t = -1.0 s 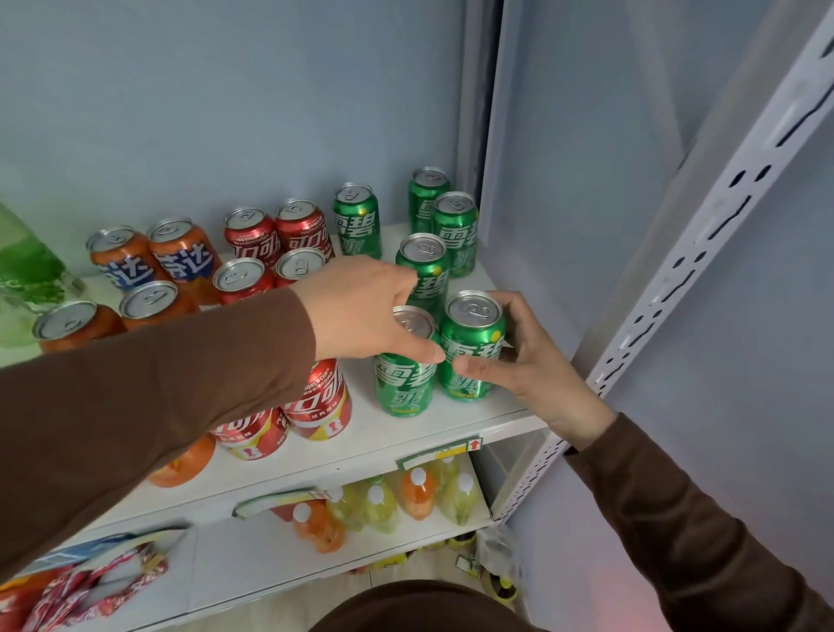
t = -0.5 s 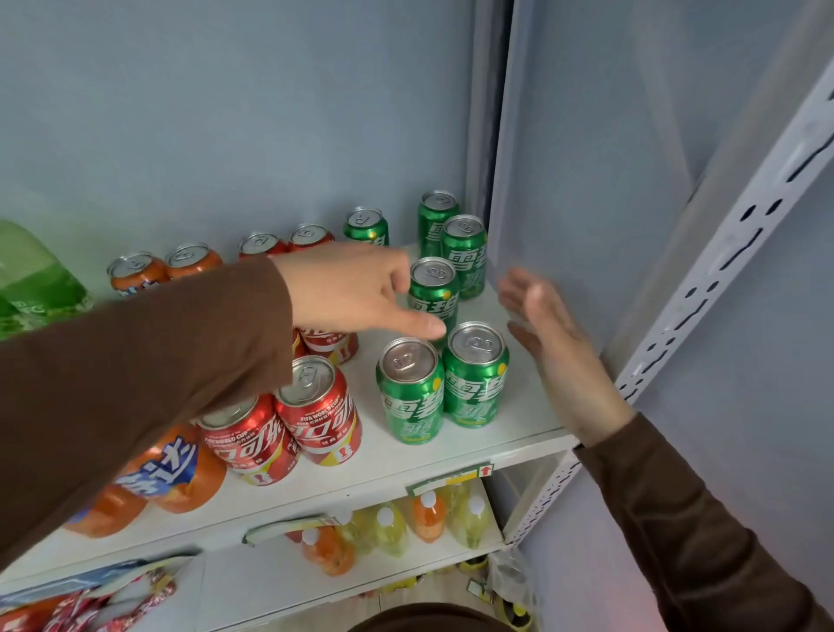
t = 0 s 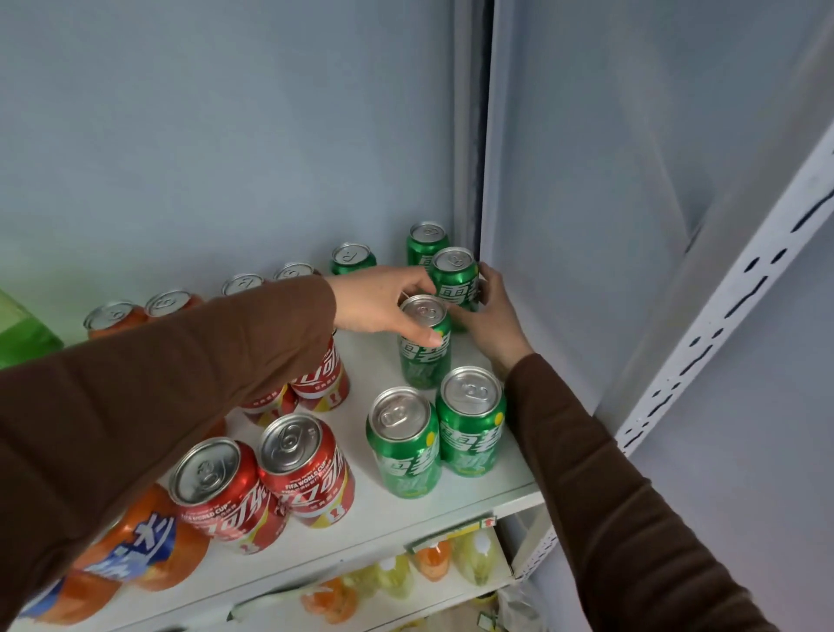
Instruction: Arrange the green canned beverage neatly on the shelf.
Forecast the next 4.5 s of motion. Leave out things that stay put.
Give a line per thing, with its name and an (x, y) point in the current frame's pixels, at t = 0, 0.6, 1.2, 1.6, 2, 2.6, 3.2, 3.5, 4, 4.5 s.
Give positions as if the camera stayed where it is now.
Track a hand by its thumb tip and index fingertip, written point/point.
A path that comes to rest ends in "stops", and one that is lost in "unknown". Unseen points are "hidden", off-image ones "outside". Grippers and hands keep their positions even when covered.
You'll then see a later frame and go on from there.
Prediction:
green Sprite can: (425, 341) (401, 307) (394, 335) (391, 343) stops
green Sprite can: (453, 283) (452, 271) (451, 317) (444, 330) stops
green Sprite can: (353, 261) (353, 261) (353, 261) (353, 261) (353, 261) (358, 264) (366, 249) (367, 256) (374, 265) (378, 266)
green Sprite can: (426, 245) (426, 245) (426, 245) (426, 245) (426, 245) (428, 257) (427, 249) (427, 255) (420, 267) (418, 271)
left hand: (446, 348)/(438, 307) (411, 255)/(409, 268) (416, 309)/(390, 296) (414, 339)/(390, 312) (391, 273)/(387, 243) (364, 279)/(365, 258) (376, 219)/(367, 240) (376, 231)/(363, 243) (386, 274)/(375, 261) (389, 278)/(377, 260)
right hand: (439, 308)/(471, 265) (434, 257)/(450, 244) (430, 324)/(450, 290) (426, 348)/(444, 307) (473, 250)/(478, 244) (414, 273)/(431, 237) (415, 238)/(421, 227) (415, 247)/(424, 239) (408, 276)/(423, 249) (407, 285)/(422, 251)

